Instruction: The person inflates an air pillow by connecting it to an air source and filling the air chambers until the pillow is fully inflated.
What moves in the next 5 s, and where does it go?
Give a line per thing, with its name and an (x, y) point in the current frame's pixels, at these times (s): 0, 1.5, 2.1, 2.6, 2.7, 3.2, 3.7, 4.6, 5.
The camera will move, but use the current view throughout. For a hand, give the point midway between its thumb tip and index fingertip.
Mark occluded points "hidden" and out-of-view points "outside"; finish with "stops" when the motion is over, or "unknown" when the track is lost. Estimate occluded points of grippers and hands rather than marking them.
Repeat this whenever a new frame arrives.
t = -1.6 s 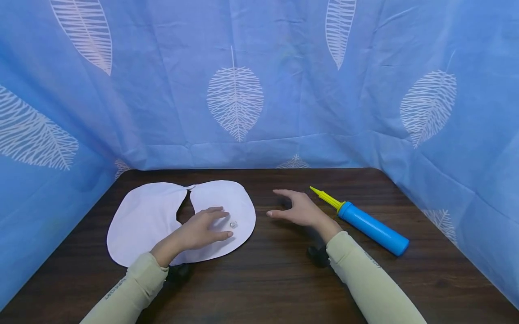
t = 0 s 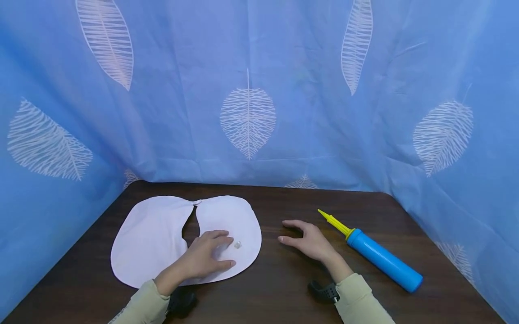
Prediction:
right hand: (287, 230) (284, 233) (286, 233) (276, 234) (270, 235) (249, 247) (246, 249) (244, 244) (243, 244)

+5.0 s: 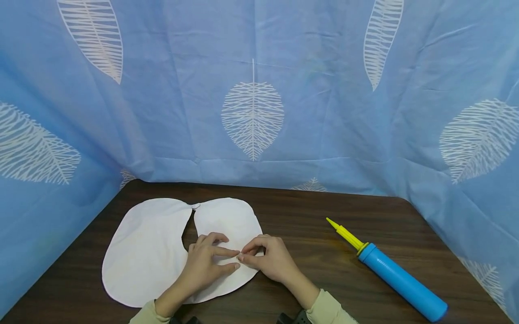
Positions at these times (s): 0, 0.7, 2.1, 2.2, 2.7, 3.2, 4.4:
right hand: (246, 256) (246, 256) (245, 258) (246, 257) (249, 251) (252, 248) (330, 241)

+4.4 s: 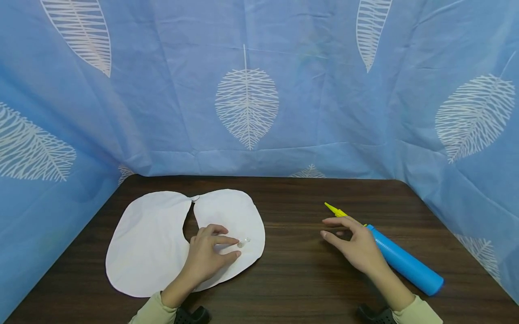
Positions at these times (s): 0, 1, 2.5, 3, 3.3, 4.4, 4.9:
blue and yellow hand pump: (390, 251) (396, 243) (339, 251) (321, 251) (311, 249) (306, 249) (305, 250)
right hand: (329, 226) (376, 226) (317, 248) (301, 250) (293, 248) (289, 250) (288, 250)

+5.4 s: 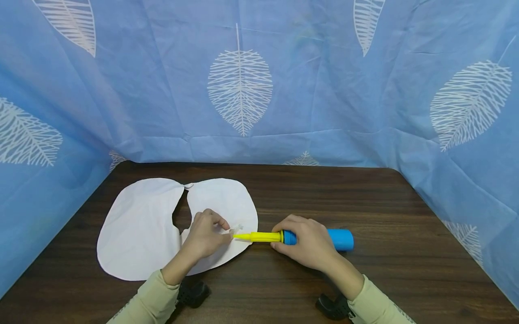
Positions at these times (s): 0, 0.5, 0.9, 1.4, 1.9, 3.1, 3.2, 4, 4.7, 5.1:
left hand: (235, 235) (234, 229) (236, 227) (235, 224) stops

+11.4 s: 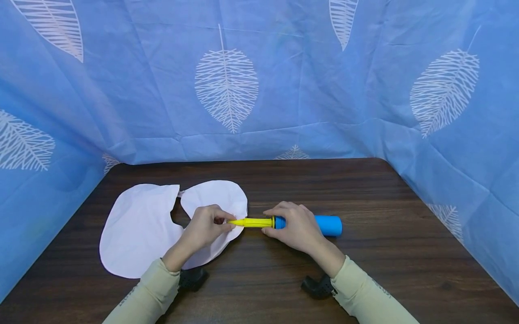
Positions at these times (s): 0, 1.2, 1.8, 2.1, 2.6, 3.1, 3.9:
blue and yellow hand pump: (286, 223) (275, 216) stops
left hand: (239, 223) (225, 219) stops
right hand: (269, 222) (293, 215) (292, 215) (292, 215) (292, 215) (293, 215) (290, 210)

